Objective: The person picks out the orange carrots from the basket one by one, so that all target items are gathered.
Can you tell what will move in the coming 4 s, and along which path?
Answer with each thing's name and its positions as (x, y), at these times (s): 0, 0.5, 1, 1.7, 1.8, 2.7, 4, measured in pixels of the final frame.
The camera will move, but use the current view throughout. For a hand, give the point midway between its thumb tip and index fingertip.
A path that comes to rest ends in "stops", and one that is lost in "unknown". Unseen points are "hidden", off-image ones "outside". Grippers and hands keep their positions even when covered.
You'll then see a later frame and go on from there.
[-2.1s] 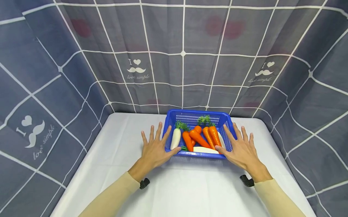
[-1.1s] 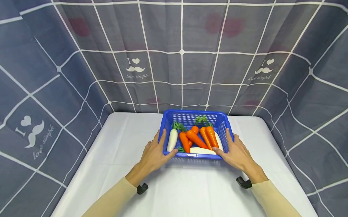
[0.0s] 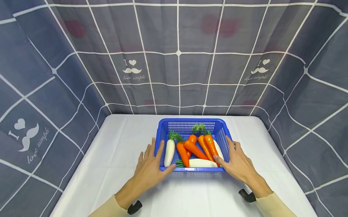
orange carrot: (194, 149) (194, 149) (194, 149) (193, 158) (193, 158) (172, 142) (144, 121)
left hand: (168, 153) (183, 142) (190, 143) (190, 148) (191, 148) (174, 131) (136, 113)

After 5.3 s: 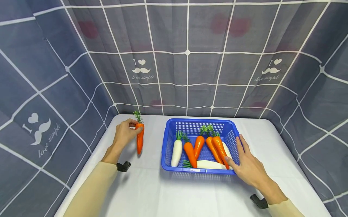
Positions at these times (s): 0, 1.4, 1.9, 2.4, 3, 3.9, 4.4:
orange carrot: (140, 137) (142, 143) (143, 144) (155, 153) stops
left hand: (137, 125) (139, 132) (137, 130) (149, 124) (178, 124) (194, 146) (197, 149)

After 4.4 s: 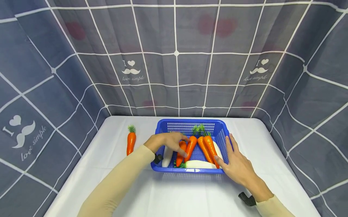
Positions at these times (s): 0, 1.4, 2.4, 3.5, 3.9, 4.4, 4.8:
orange carrot: (181, 153) (183, 152) (178, 143) (156, 142) (145, 141) (132, 142) (124, 143)
left hand: (188, 149) (190, 147) (183, 135) (159, 133) (146, 132) (133, 132) (123, 134)

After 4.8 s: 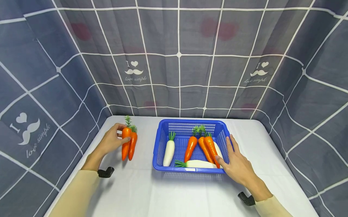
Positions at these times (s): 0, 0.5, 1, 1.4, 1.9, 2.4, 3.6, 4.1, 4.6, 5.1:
left hand: (125, 133) (119, 136) (121, 136) (122, 136) (122, 136) (121, 135) (146, 118) (168, 119) (186, 125) (194, 133)

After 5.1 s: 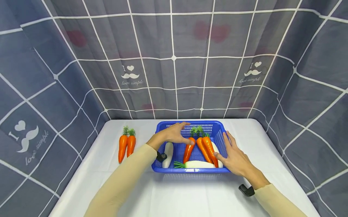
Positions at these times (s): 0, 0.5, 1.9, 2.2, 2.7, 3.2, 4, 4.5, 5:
orange carrot: (189, 149) (189, 148) (188, 146) (187, 142) (177, 135) (167, 130) (147, 127) (139, 135) (137, 144)
left hand: (191, 134) (191, 140) (191, 140) (190, 134) (180, 127) (167, 122) (144, 118) (137, 127) (136, 136)

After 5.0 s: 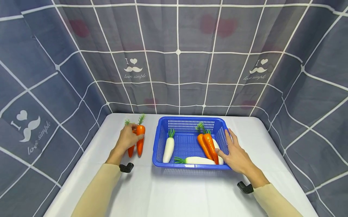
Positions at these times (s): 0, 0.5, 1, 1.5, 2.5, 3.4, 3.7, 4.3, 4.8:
left hand: (138, 131) (138, 135) (137, 137) (137, 133) (152, 122) (177, 122) (188, 124) (203, 133) (210, 140)

